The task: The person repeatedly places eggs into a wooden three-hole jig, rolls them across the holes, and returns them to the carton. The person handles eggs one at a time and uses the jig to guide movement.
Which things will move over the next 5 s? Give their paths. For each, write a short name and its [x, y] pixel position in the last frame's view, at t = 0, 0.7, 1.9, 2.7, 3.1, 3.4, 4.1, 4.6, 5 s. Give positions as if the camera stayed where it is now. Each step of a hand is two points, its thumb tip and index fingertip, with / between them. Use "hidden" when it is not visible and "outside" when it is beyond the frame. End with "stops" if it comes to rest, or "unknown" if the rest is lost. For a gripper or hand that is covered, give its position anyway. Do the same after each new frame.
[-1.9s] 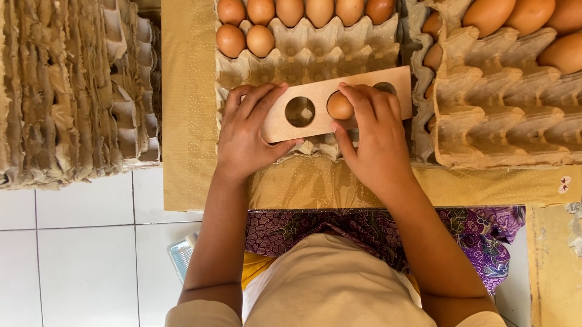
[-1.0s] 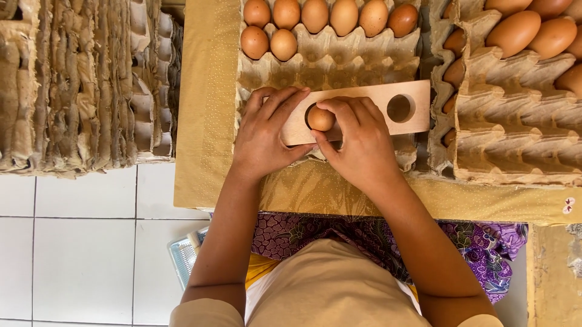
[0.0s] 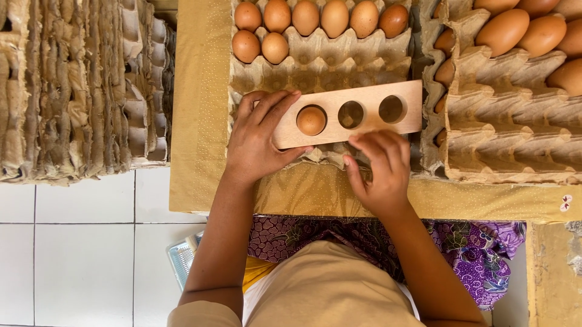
right hand: [345, 155]/[352, 137] [347, 161]/[341, 151] stops

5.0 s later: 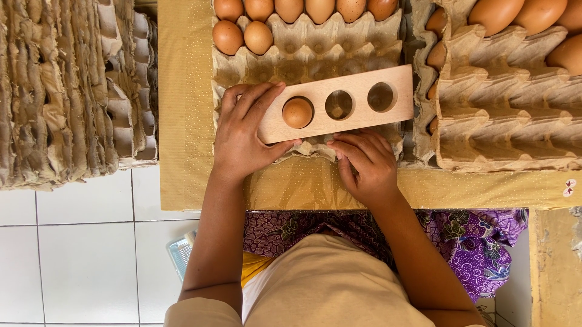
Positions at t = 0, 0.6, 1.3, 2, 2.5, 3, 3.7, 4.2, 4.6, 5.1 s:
right hand: [339, 149]/[331, 146] [339, 149]/[330, 146] [339, 149]/[330, 146] [339, 149]/[330, 146] [339, 148]/[330, 146] [339, 149]/[330, 146] [339, 150]/[330, 147] [339, 149]/[330, 146] [344, 150]/[333, 142] [290, 133]/[287, 98]

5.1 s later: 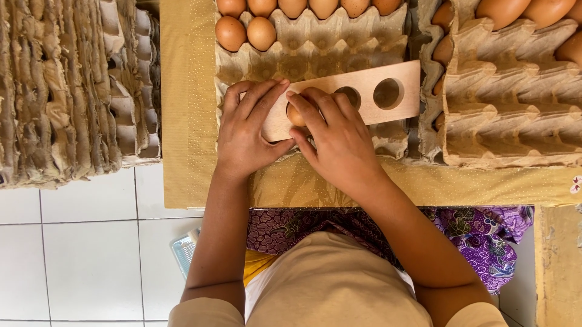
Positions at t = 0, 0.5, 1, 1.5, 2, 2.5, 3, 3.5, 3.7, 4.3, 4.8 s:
brown egg: [299, 112] [365, 77] [345, 100] stops
left hand: [296, 135]/[288, 83] [306, 136]/[285, 82] [307, 136]/[284, 82] [307, 138]/[284, 81] [301, 140]/[288, 84] stops
right hand: [293, 130]/[290, 95] [354, 90]/[374, 52] [340, 114]/[348, 71] [337, 115]/[346, 72] [351, 132]/[370, 101] [341, 146]/[346, 120] [342, 146]/[346, 119] [342, 146]/[346, 121] [342, 146]/[346, 122] stops

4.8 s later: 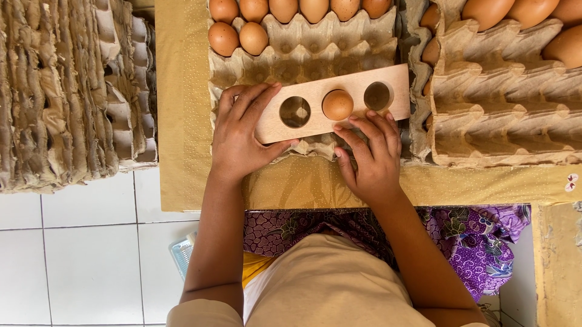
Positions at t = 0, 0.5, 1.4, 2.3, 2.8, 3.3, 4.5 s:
brown egg: [337, 104] [337, 104] [335, 104] [377, 96] [377, 94] [384, 88] [374, 95]
right hand: [336, 148]/[336, 128] [352, 151]/[346, 138] [331, 118]/[333, 83] [371, 112]/[372, 74] [372, 106]/[372, 72] [381, 98]/[384, 61] [373, 120]/[377, 76]

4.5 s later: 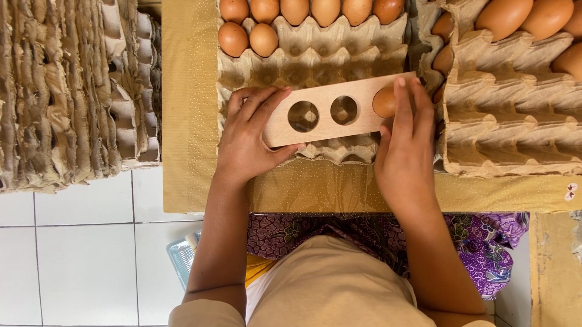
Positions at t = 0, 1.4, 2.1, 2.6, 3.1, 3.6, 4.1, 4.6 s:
brown egg: [387, 102] [389, 99] [389, 99] [388, 94] [387, 89] [388, 94] stops
right hand: [386, 127]/[395, 83] [359, 153]/[370, 132] [358, 151]/[371, 128] [360, 154]/[373, 132] [362, 156]/[369, 137] [362, 154]/[367, 136] [360, 153]/[363, 133] [359, 154]/[362, 134]

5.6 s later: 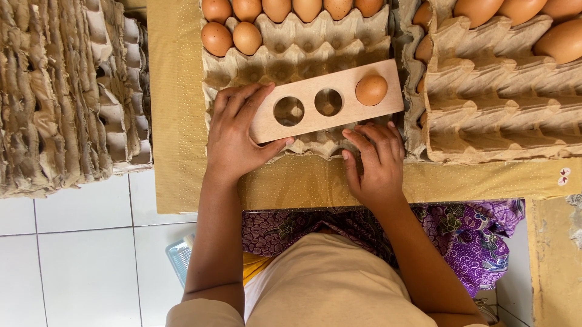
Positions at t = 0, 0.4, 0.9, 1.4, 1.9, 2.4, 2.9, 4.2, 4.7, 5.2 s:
brown egg: [371, 90] [371, 90] [371, 90] [371, 87] [343, 96] [331, 99] stops
right hand: [346, 150]/[345, 132] [347, 153]/[343, 137] [359, 118]/[384, 76] [372, 103]/[384, 60] [336, 108]/[360, 66] [324, 113]/[335, 68] [325, 115]/[339, 70] [338, 142]/[334, 130] [337, 141]/[334, 125] [337, 140]/[332, 126]

